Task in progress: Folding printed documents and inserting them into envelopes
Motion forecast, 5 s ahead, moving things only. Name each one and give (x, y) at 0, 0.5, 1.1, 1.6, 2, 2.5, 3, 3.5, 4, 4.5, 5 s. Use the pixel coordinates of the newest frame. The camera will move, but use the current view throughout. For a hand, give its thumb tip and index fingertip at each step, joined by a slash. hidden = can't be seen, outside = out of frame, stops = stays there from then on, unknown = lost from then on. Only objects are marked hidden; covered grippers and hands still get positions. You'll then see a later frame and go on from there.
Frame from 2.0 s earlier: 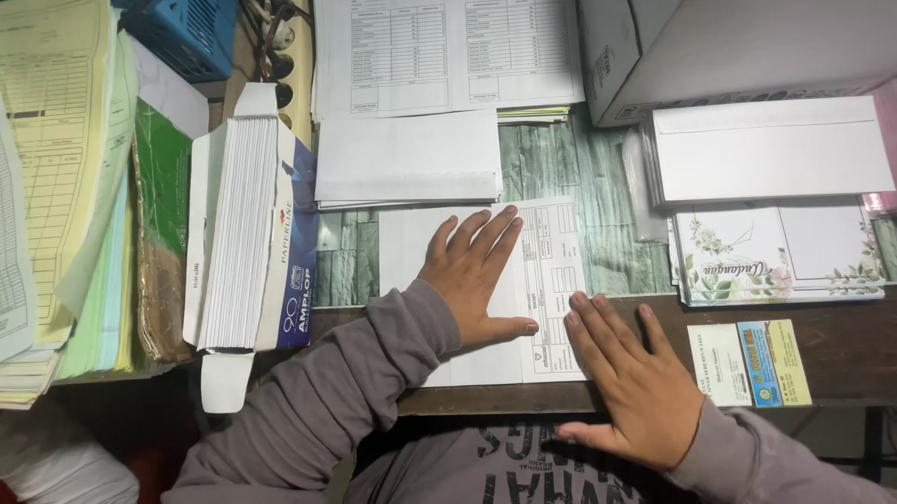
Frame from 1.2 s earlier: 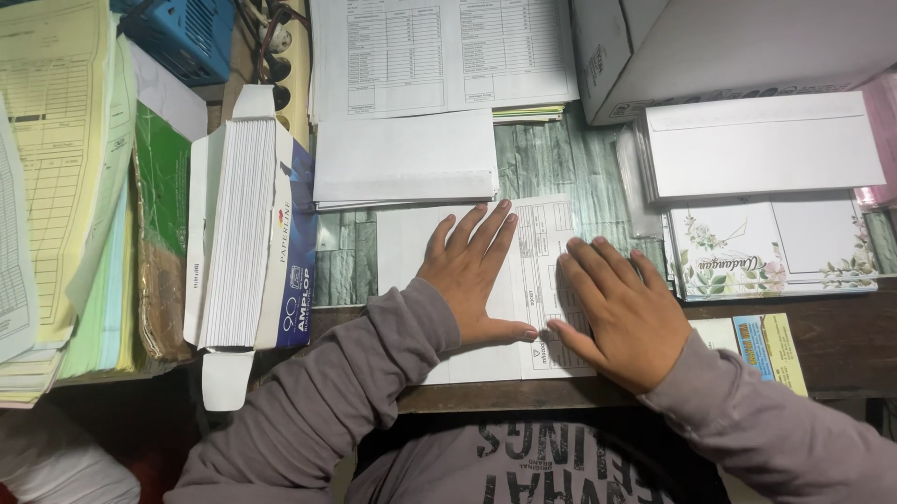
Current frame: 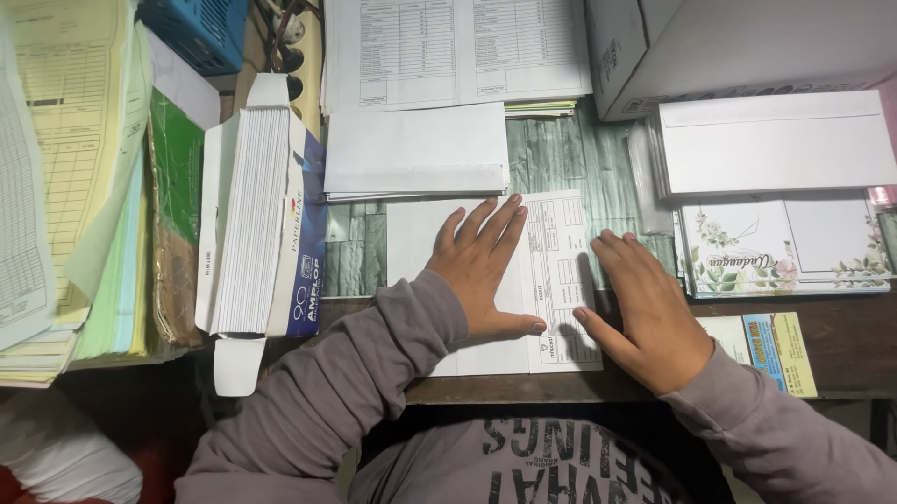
printed docket form: (493, 284) (494, 282) (520, 263) (533, 276) (550, 282) (556, 297) (526, 295) stops
left hand: (544, 330)/(522, 211) (546, 327)/(528, 210) (537, 283)/(507, 177) (314, 275)/(367, 200) (536, 338)/(564, 253) (536, 349)/(560, 285) (518, 288)/(546, 237) (538, 347)/(543, 239) (532, 383)/(538, 240) (520, 394)/(541, 237) (523, 393)/(545, 234)
right hand: (579, 313)/(592, 245) (588, 268)/(612, 199) (609, 282)/(604, 270) (636, 306)/(637, 292) (634, 307)/(619, 297) (623, 310)/(637, 295) (579, 324)/(557, 296) (563, 336)/(553, 297) (573, 314)/(579, 240) (619, 441)/(599, 404) (568, 313)/(600, 227)

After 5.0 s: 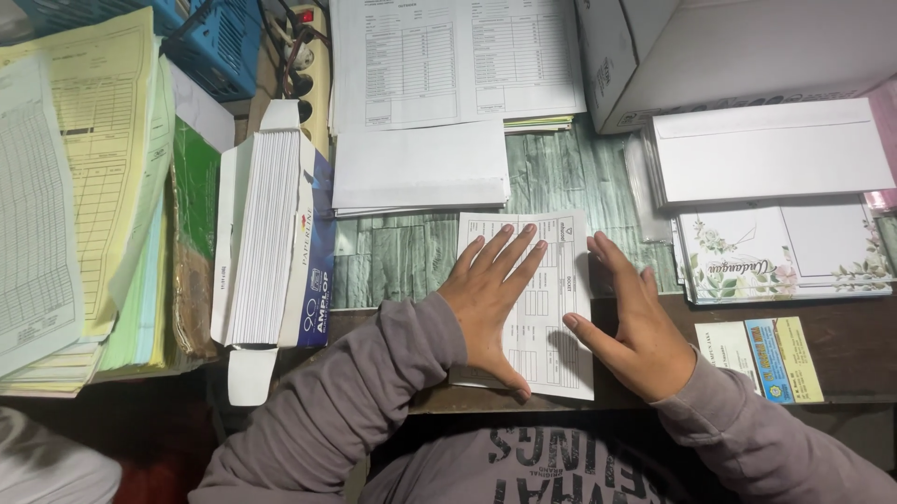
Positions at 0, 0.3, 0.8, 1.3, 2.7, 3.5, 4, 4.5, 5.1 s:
printed docket form: (524, 304) (536, 296) (549, 264) (543, 268) (554, 271) (553, 284) (552, 289) (555, 286) (563, 316)
white envelope: (772, 150) (772, 150) (772, 150) (772, 150) (772, 150) (772, 150) (772, 150) (773, 145) (538, 227)
left hand: (528, 400)/(545, 245) (547, 394)/(555, 229) (443, 206)/(457, 237) (491, 233)/(474, 226) (535, 371)/(537, 217) (535, 376)/(539, 215) (537, 341)/(548, 248) (539, 335)/(555, 268) (541, 274)/(568, 265)
right hand: (569, 321)/(598, 236) (572, 308)/(595, 224) (592, 281)/(592, 280) (587, 302)/(560, 290) (544, 360)/(519, 332) (578, 285)/(564, 257) (776, 206)/(754, 164) (804, 186)/(787, 168) (567, 301)/(561, 272)

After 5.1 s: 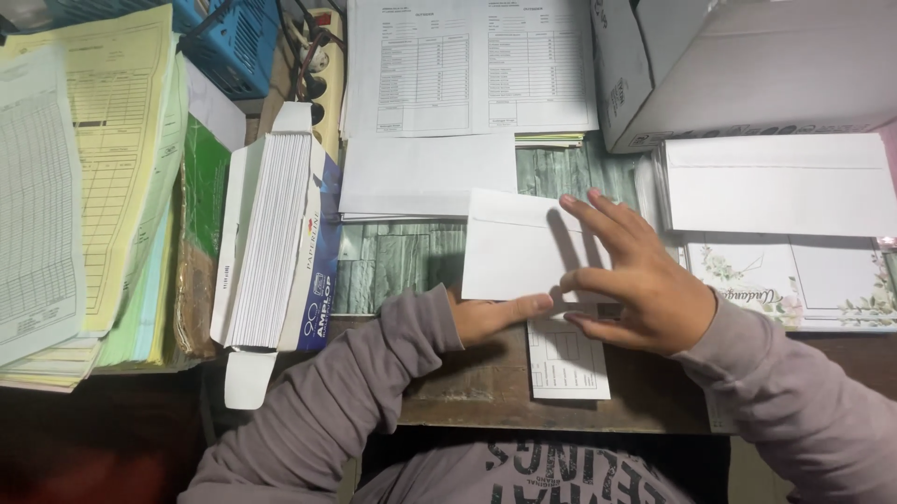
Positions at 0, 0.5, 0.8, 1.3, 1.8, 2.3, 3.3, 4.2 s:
printed docket form: (566, 336) (566, 336) (566, 336) (566, 336) (566, 336) (566, 336) (596, 295) (619, 292)
white envelope: (549, 249) (558, 255) (550, 237) (541, 246) (537, 254) (531, 258) (494, 243) (502, 242)
left hand: (549, 295)/(575, 286) (555, 292)/(548, 261) (509, 237)/(505, 201) (537, 271)/(463, 164) (553, 290)/(469, 168) (544, 287)/(469, 168) (491, 252)/(440, 160) (500, 259)/(444, 165)
right hand: (572, 322)/(569, 293) (582, 263)/(570, 199) (610, 251)/(577, 235) (545, 290)/(546, 279) (545, 297)/(554, 295) (547, 301)/(553, 308) (554, 313)/(562, 224) (581, 319)/(598, 201)

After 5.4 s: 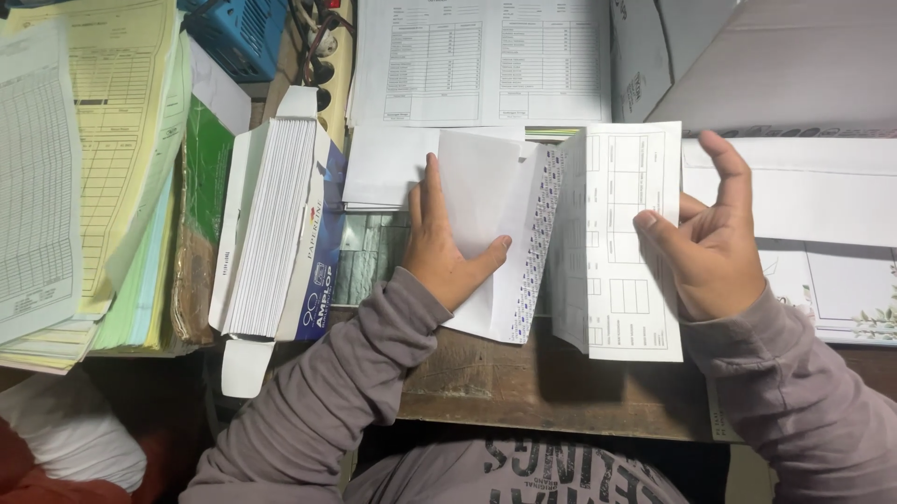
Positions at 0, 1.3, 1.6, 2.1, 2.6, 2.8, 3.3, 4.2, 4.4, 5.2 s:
printed docket form: (628, 242) (603, 239) (601, 234) (583, 249) (579, 254) (579, 256) (569, 258) (567, 254) (566, 246) (560, 262)
white envelope: (491, 234) (491, 235) (494, 234) (495, 233) (498, 236) (497, 238) (509, 242) (522, 248) (519, 242) (515, 255)
left hand: (504, 242)/(429, 156) (511, 244)/(431, 150) (512, 245)/(436, 158) (518, 247)/(441, 155) (519, 249)/(439, 154) (517, 246)/(434, 155) (536, 273)/(441, 154) (498, 228)/(480, 177) (492, 224)/(480, 175) (551, 298)/(444, 163)
right hand: (644, 217)/(703, 138) (606, 237)/(657, 158) (597, 255)/(717, 192) (577, 281)/(586, 212) (575, 283)/(587, 203) (573, 284)/(588, 206) (568, 285)/(576, 215) (576, 267)/(587, 194) (588, 260)/(609, 200) (580, 272)/(601, 228)

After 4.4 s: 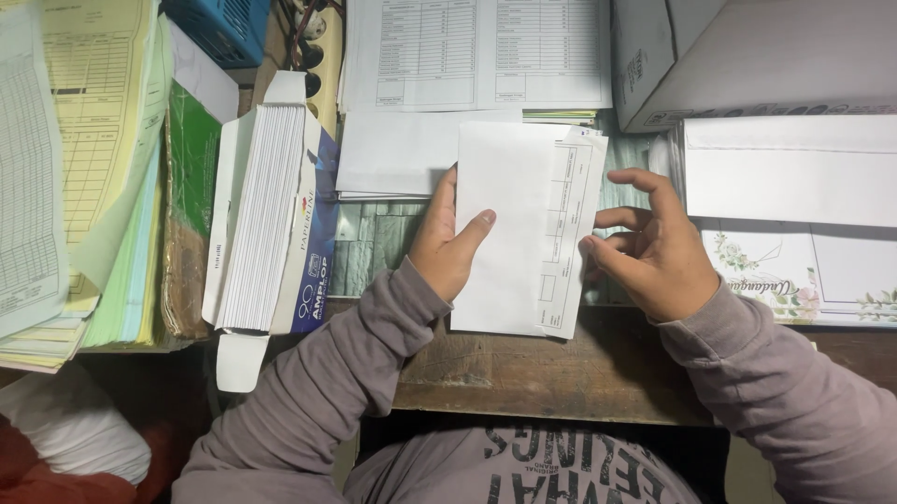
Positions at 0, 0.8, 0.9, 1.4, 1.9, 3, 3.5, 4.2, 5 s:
printed docket form: (565, 232) (559, 249) (558, 252) (559, 243) (633, 177) (585, 213) (583, 214) (571, 233) (558, 251)
white envelope: (517, 230) (512, 244) (511, 247) (496, 237) (484, 230) (474, 214) (477, 215) (484, 223) (513, 245)
left hand: (489, 212)/(475, 161) (550, 287)/(438, 149) (548, 287)/(436, 151) (520, 264)/(429, 146) (505, 238)/(415, 150) (509, 234)/(401, 138) (511, 235)/(405, 137) (518, 240)/(413, 125) (497, 225)/(456, 151)
right hand: (588, 246)/(610, 184) (579, 259)/(601, 213) (577, 262)/(595, 217) (589, 243)/(589, 213) (657, 215)/(675, 205) (594, 253)/(618, 162) (591, 256)/(611, 164) (572, 273)/(589, 169) (584, 257)/(582, 197)

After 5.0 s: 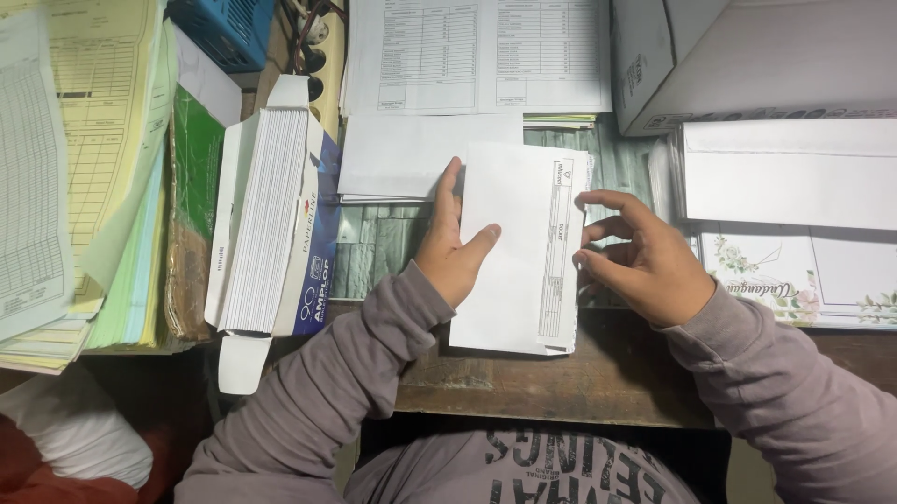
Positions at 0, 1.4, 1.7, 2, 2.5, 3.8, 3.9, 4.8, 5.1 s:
white envelope: (513, 248) (518, 241) (522, 263) (537, 189) (436, 159) (424, 154) stops
printed sheet with two tables: (486, 39) (486, 39) (486, 39) (486, 39) (486, 39) (478, 32) (475, 30) (505, 176) (600, 198)
left hand: (497, 228)/(456, 154) (500, 231)/(459, 166) (519, 247)/(484, 170) (542, 297)/(536, 212) (416, 197)/(429, 184) (505, 254)/(512, 240) (504, 256)/(514, 240) (470, 237)/(493, 218) (424, 209)/(370, 159)
right hand: (584, 260)/(581, 200) (604, 228)/(596, 215) (593, 254)/(551, 240) (577, 280)/(550, 206) (577, 275)/(544, 216) (570, 84)/(564, 83) (593, 68)/(581, 84) (617, 247)/(615, 215) (754, 232)/(774, 189)

